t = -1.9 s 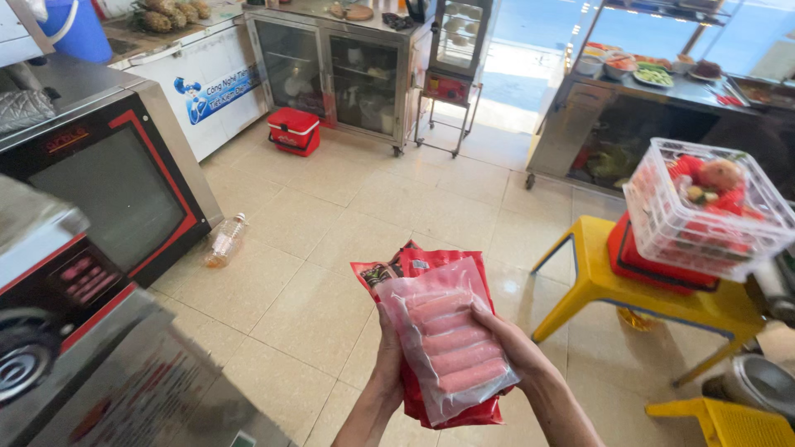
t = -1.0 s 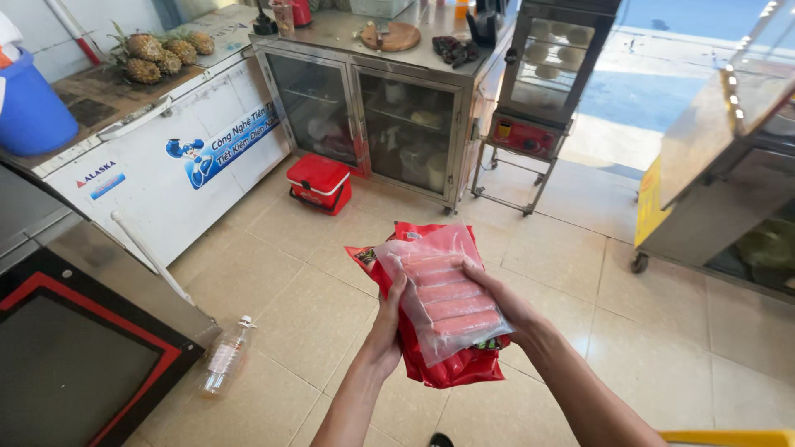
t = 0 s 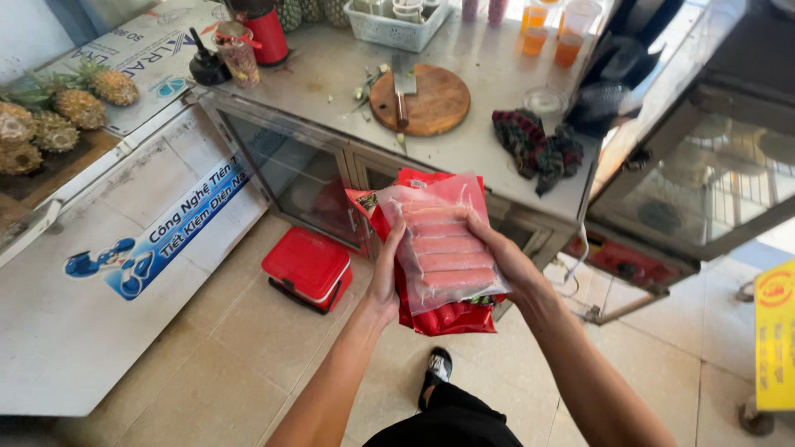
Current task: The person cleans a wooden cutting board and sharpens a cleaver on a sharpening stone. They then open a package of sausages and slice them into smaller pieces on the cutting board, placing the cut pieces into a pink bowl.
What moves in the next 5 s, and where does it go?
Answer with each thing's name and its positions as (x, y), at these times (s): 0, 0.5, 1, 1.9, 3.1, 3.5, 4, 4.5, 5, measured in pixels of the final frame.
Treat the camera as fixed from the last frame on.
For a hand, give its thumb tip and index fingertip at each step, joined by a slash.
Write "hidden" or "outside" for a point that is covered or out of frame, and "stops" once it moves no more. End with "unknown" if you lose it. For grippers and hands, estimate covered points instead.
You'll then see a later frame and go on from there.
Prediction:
stack of sausage packages: (439, 252) (360, 79) (309, 28) (315, 18) stops
round wooden cutting board: (420, 99) (420, 99) (420, 99) (420, 99) (415, 101) (416, 101) (422, 64) (393, 37) (385, 25)
cleaver with wooden handle: (404, 82) (404, 82) (404, 82) (401, 62) (475, 36) (462, 18) stops
dark checkered cloth: (518, 134) (518, 134) (518, 134) (518, 134) (518, 134) (515, 114) (458, 78) (447, 84) (399, 20)
left hand: (399, 224)/(427, 224) (333, 72)/(351, 83) (298, 30)/(317, 47) (373, 32)/(371, 14) (377, 66)/(369, 62) (379, 69)/(369, 80) (392, 39)/(405, 45) (363, 21)/(371, 24) (355, 26)/(361, 20)
right hand: (473, 215)/(442, 225) (388, 75)/(375, 84) (328, 25)/(333, 39) (395, 90)/(408, 75) (470, 99)/(486, 86) (499, 109)/(514, 90) (454, 56)/(462, 55) (441, 69)/(447, 55) (395, 8)/outside

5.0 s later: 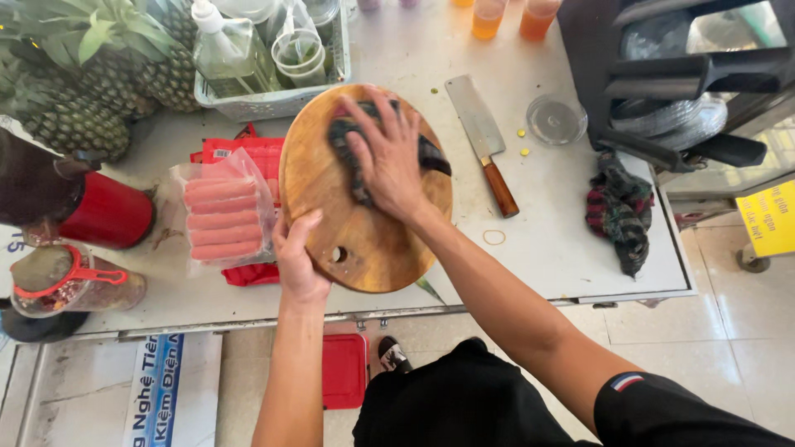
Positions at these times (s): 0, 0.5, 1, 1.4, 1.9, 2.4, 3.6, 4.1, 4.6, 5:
round wooden cutting board: (364, 189) (371, 197) (405, 196) (397, 209) stops
cleaver with wooden handle: (478, 124) (478, 124) (484, 133) (478, 109) (495, 123) (513, 138) (519, 175) (504, 144) (508, 164) (488, 133)
dark checkered cloth: (366, 149) (552, 179) (584, 208) (584, 208) (586, 197) (496, 179) (544, 119) (574, 153) (529, 145) (583, 162)
left hand: (316, 214)/(310, 184) (308, 220)/(318, 193) (342, 203)/(343, 194) (449, 189)/(444, 179) (475, 193)/(478, 202) (460, 195)/(479, 215) (463, 220)/(476, 246) (478, 220)/(464, 219) (474, 228)/(466, 217) (470, 221)/(453, 217)
right hand: (355, 139)/(351, 105) (552, 154)/(560, 141) (496, 205)/(505, 178) (479, 205)/(493, 178) (564, 204)/(574, 176) (504, 202)/(491, 177) (528, 128)/(536, 99) (584, 145)/(591, 129) (514, 147)/(520, 128) (534, 163)/(543, 146)

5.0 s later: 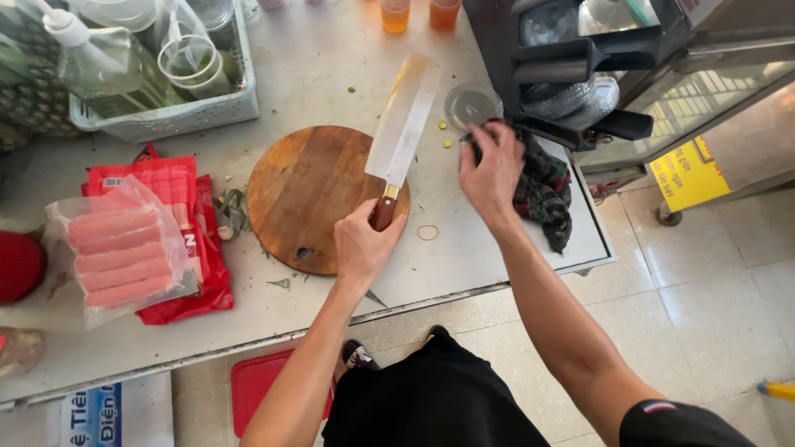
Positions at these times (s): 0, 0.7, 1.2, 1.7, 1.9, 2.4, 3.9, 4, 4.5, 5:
cleaver with wooden handle: (402, 127) (292, 151) (80, 366) outside outside outside outside outside outside outside
dark checkered cloth: (499, 147) (478, 199) hidden hidden hidden hidden hidden hidden hidden hidden
left hand: (402, 215)/(387, 213) (248, 247)/(266, 259) outside outside outside outside outside outside outside outside
right hand: (463, 152)/(470, 136) (333, 228)/(321, 233) (190, 386)/(187, 398) outside outside outside outside outside outside outside

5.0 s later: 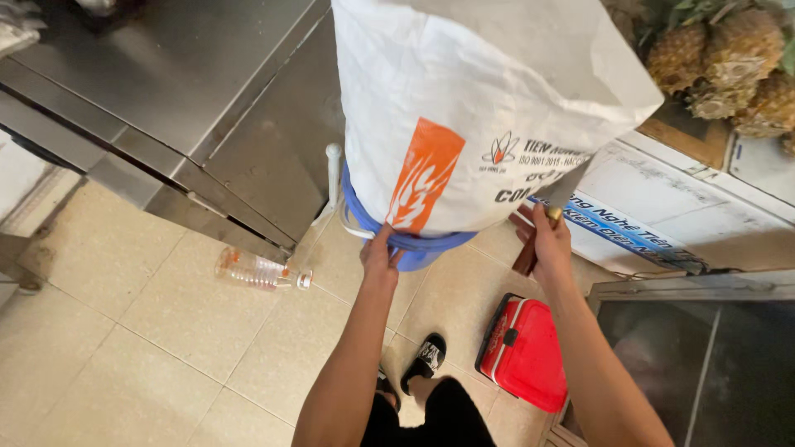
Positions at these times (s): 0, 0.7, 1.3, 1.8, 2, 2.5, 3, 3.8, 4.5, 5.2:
cleaver with wooden handle: (562, 192) (497, 242) (482, 211) (516, 82) (519, 41) (522, 15) (594, 45) (600, 111) outside (570, 153)
blue bucket lined with white sack: (429, 186) (398, 194) (398, 171) stops
dark grey sharpening stone: outside outside outside outside outside outside outside (636, 3) stops
left hand: (389, 225)/(385, 226) (385, 224)/(380, 222) (391, 226)/(398, 230) (433, 87)/(439, 104) outside outside outside (597, 125)/(616, 94) (645, 11)/(642, 5) (598, 166)/(617, 146)
right hand: (539, 207)/(534, 204) (481, 280)/(482, 284) (471, 254)/(474, 258) (506, 140)/(504, 154) (512, 106)/(505, 124) (517, 75)/(513, 96) (574, 94)/(563, 110) (593, 154)/(586, 168) (626, 27)/(629, 40) (574, 194)/(573, 202)

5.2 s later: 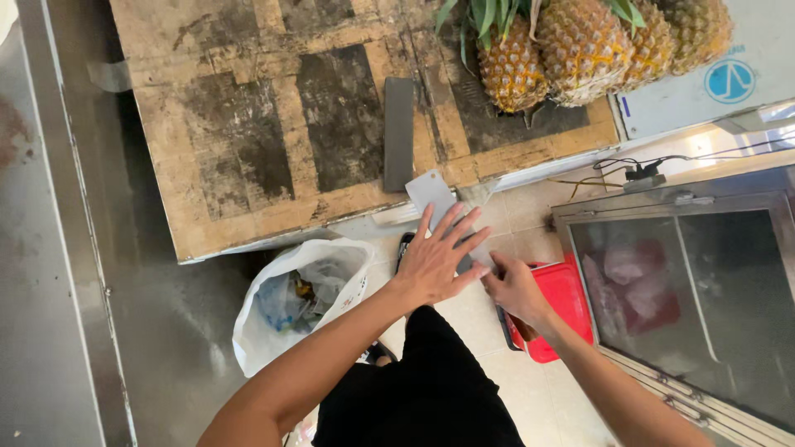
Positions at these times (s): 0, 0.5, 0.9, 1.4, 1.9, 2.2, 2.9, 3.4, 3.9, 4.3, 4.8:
cleaver with wooden handle: (450, 223) (400, 35) (465, 244) (419, 77) (435, 187) (451, 237) (404, 89) (454, 224) (411, 30) (494, 116) outside
left hand: (485, 271)/(489, 227) (410, 44)/outside (479, 287)/(472, 239) (446, 103)/(446, 69) (447, 231)/(439, 185) (485, 272)/(481, 223) (413, 133)/(411, 93) (484, 254)/(482, 213) outside (433, 84)/(438, 123) (699, 385)/(650, 391)
right hand: (481, 272)/(485, 276) (427, 73)/(422, 49) (503, 284)/(493, 259) (438, 108)/(439, 111) (480, 232)/(460, 198) (483, 280)/(490, 287) (441, 134)/(430, 102) (482, 262)/(489, 272) (419, 63)/(429, 70) (497, 173)/(495, 182) outside

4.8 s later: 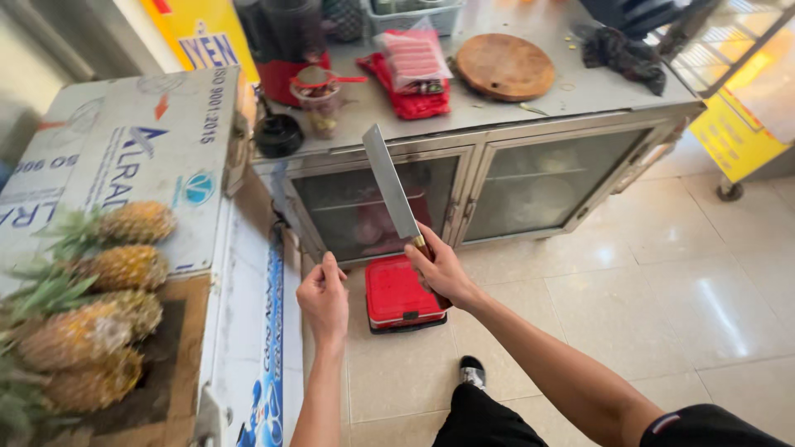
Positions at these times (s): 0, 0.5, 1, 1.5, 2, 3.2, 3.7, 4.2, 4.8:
round wooden cutting board: (504, 66) (504, 66) (504, 66) (521, 66) (529, 91) (529, 91) hidden hidden hidden
cleaver with wooden handle: (394, 190) (585, 133) (601, 80) (594, 28) (537, 33) (504, 43) hidden hidden hidden
left hand: (328, 256)/(342, 283) (533, 149)/(530, 165) (476, 85)/(468, 90) (521, 79)/(514, 90) (527, 54)/(524, 65) (445, 64)/(462, 79) (478, 218)/(433, 222) outside unknown
right hand: (406, 250)/(405, 220) (588, 187)/(589, 164) (608, 116)/(608, 103) (606, 64)/(609, 47) (564, 73)/(558, 45) (491, 46)/(478, 39) (449, 217)/(424, 248) outside unknown

